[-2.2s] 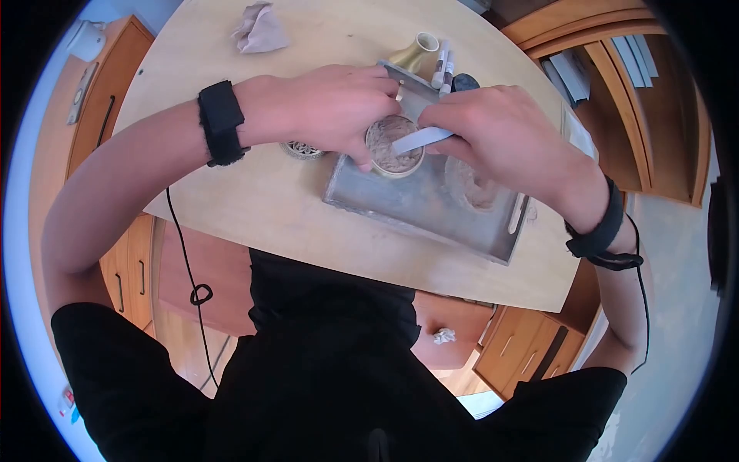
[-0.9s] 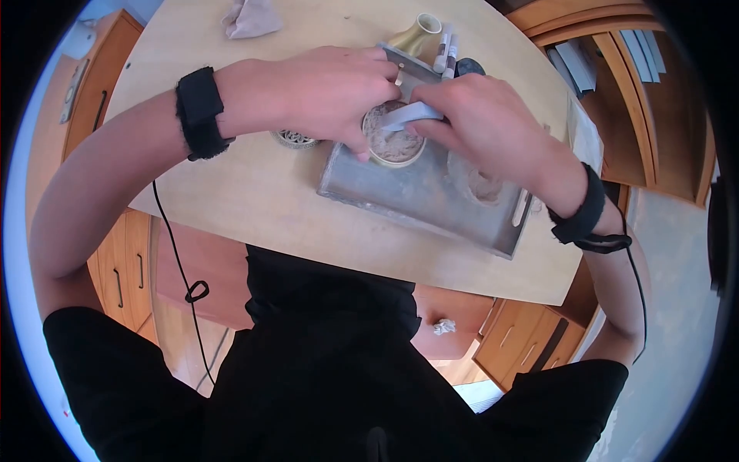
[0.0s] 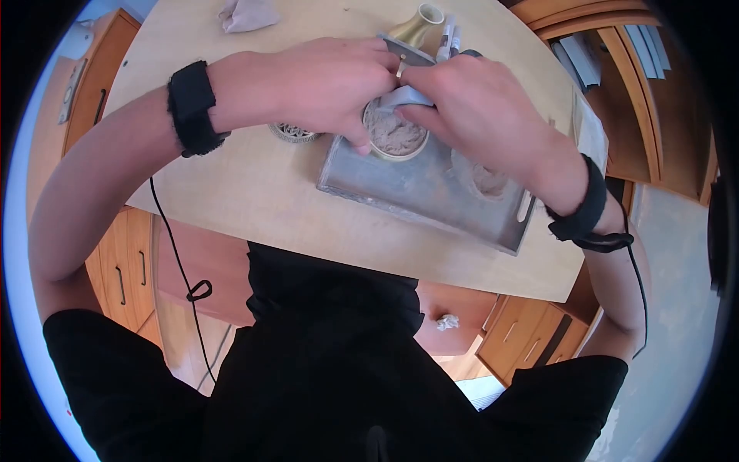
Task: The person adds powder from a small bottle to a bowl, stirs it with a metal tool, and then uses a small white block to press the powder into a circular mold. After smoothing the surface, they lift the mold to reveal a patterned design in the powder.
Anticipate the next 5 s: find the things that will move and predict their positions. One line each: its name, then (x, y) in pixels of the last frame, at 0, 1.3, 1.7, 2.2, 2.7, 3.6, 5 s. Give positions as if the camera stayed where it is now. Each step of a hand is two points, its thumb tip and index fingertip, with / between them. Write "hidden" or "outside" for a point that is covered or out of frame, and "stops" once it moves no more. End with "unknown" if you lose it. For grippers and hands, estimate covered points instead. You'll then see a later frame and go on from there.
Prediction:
small white rectangular block: (404, 98) (435, 136) (438, 135) (459, 131) (569, 161) (597, 103) outside
left hand: (353, 141)/(383, 94) (344, 145)/(390, 94) (340, 134)/(382, 88) (368, 144)/(403, 99) (392, 110)/(428, 80) outside unknown
right hand: (413, 112)/(417, 97) (454, 154)/(461, 137) (457, 155)/(465, 142) (473, 142)/(480, 128) (584, 167)/(576, 170) (612, 109)/(615, 106) outside

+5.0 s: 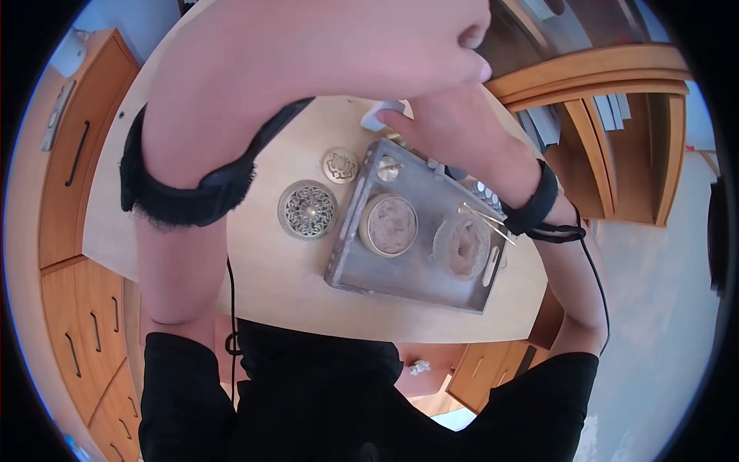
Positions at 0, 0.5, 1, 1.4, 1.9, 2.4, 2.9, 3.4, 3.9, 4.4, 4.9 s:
small white rectangular block: (381, 115) (386, 118) (392, 121) (396, 123) hidden hidden hidden hidden hidden hidden hidden
round brass ash tamper: (388, 170) (388, 170) (404, 167) (408, 219) (390, 218) (387, 216) (393, 214) (393, 231) (398, 218) (393, 235) (406, 227)
left hand: (497, 48)/(442, 53) (519, 71)/(468, 73) (424, 151)/(435, 139) (376, 187)/(387, 187) (389, 186)/(384, 181) (387, 188)/(390, 190) (387, 186)/(389, 191) (377, 189)/(392, 198) stops
right hand: (386, 115)/(398, 101) (438, 143)/(447, 126) (423, 175)/(420, 170) (437, 228)/(432, 219) (415, 225)/(406, 216) (410, 220)/(402, 211) (413, 218)/(413, 211) (416, 234)/(412, 229) (419, 223)/(415, 218) (410, 237)/(409, 231) (428, 228)/(424, 223)

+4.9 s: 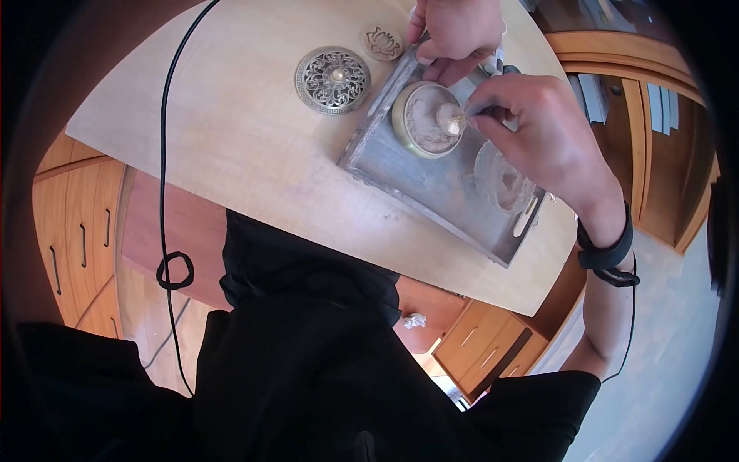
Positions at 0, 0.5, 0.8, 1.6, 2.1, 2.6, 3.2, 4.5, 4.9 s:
round brass ash tamper: (451, 119) (432, 114) (449, 117) (440, 119) (439, 119) (439, 114) (432, 110) (436, 99) (443, 120)
right hand: (484, 119)/(480, 111) (463, 117)/(456, 107) (479, 116)/(470, 104) (468, 120)/(464, 109) (467, 122)/(463, 110) (466, 114)/(462, 101) (458, 109)/(450, 97) (462, 97)/(461, 86) (473, 117)/(470, 113)

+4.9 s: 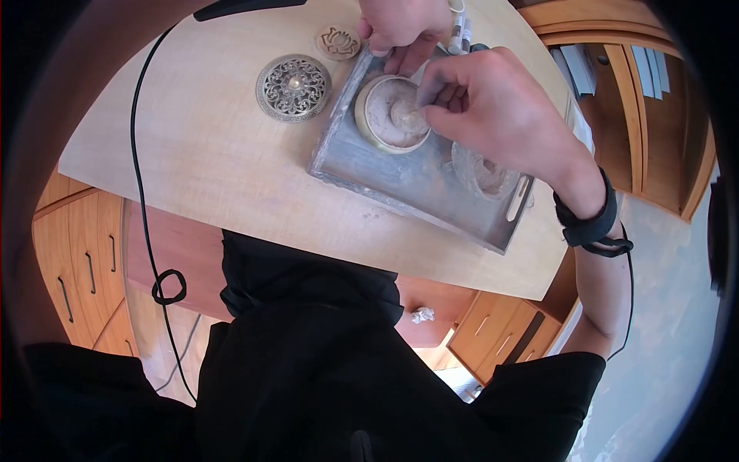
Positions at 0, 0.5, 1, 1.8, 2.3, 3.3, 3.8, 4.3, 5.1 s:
round brass ash tamper: (406, 114) (411, 127) (394, 130) (382, 109) (387, 98) (533, 157) (502, 151) (507, 153) (413, 127)
left hand: (383, 45)/(403, 72) (378, 48)/(396, 75) (379, 55)/(392, 74) (382, 53)/(396, 62) (390, 53)/(415, 74) (375, 52)/(403, 71) (399, 45)/(417, 40) (361, 50)/(386, 37) (312, 88)/(363, 60)
right hand: (436, 106)/(434, 102) (441, 120)/(439, 121) (419, 121)/(415, 120) (407, 101)/(403, 93) (410, 92)/(409, 87) (556, 162)/(554, 158) (524, 157)/(521, 150) (527, 159)/(524, 154) (439, 126)/(433, 119)

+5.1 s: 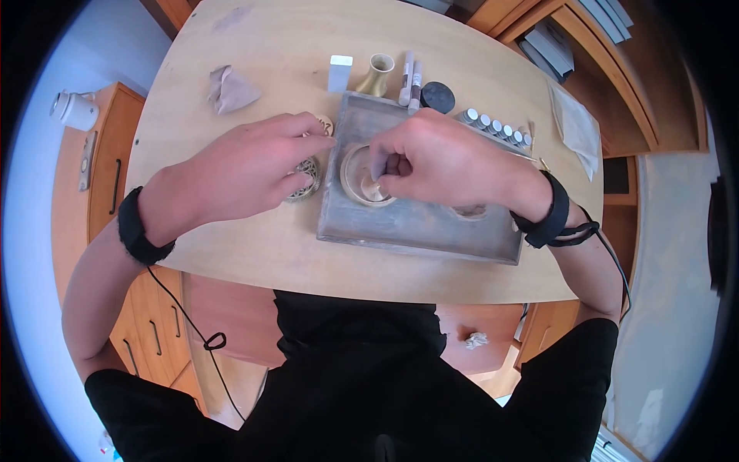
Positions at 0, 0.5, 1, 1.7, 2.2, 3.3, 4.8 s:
round brass ash tamper: (374, 187) (366, 187) (363, 186) (358, 172) (367, 159) (384, 170) (384, 179)
left hand: (297, 179)/(327, 146) (301, 194)/(328, 156) (301, 198)/(331, 155) (301, 201)/(330, 155) (300, 204)/(328, 156) stops
right hand: (393, 180)/(390, 175) (381, 185)/(380, 183) (376, 178)/(370, 173) (369, 160)/(366, 152) (381, 152)/(382, 145) (399, 163)/(400, 157) (395, 168)/(397, 158)

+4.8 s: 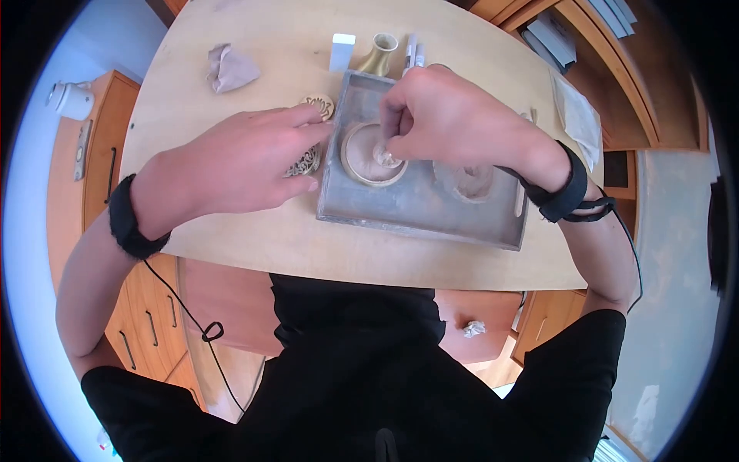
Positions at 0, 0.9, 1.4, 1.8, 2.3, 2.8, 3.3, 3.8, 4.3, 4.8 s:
round brass ash tamper: (387, 156) (467, 158) (469, 154) (397, 114) (381, 151) (373, 162) (363, 106) stops
perforated brass incense burner lid: (298, 158) (298, 158) (298, 158) (298, 158) (298, 158) (298, 158) (295, 153) (307, 124) (395, 155) (396, 153)
left hand: (296, 183)/(326, 127) (278, 162)/(297, 112) (268, 169)/(288, 122) (285, 161)/(297, 132) (287, 162)/(297, 140) (286, 161)/(299, 142) (286, 157)/(296, 142) (287, 127)/(293, 109) (382, 157)/(388, 143) (381, 153)/(386, 141)
right hand: (399, 144)/(401, 135) (499, 161)/(497, 154) (494, 149)/(493, 147) (416, 108)/(419, 102) (396, 145)/(395, 140) (385, 150)/(384, 145) (369, 98)/(374, 94) (533, 80)/(526, 77) (567, 139)/(559, 139) (565, 144)/(558, 142)

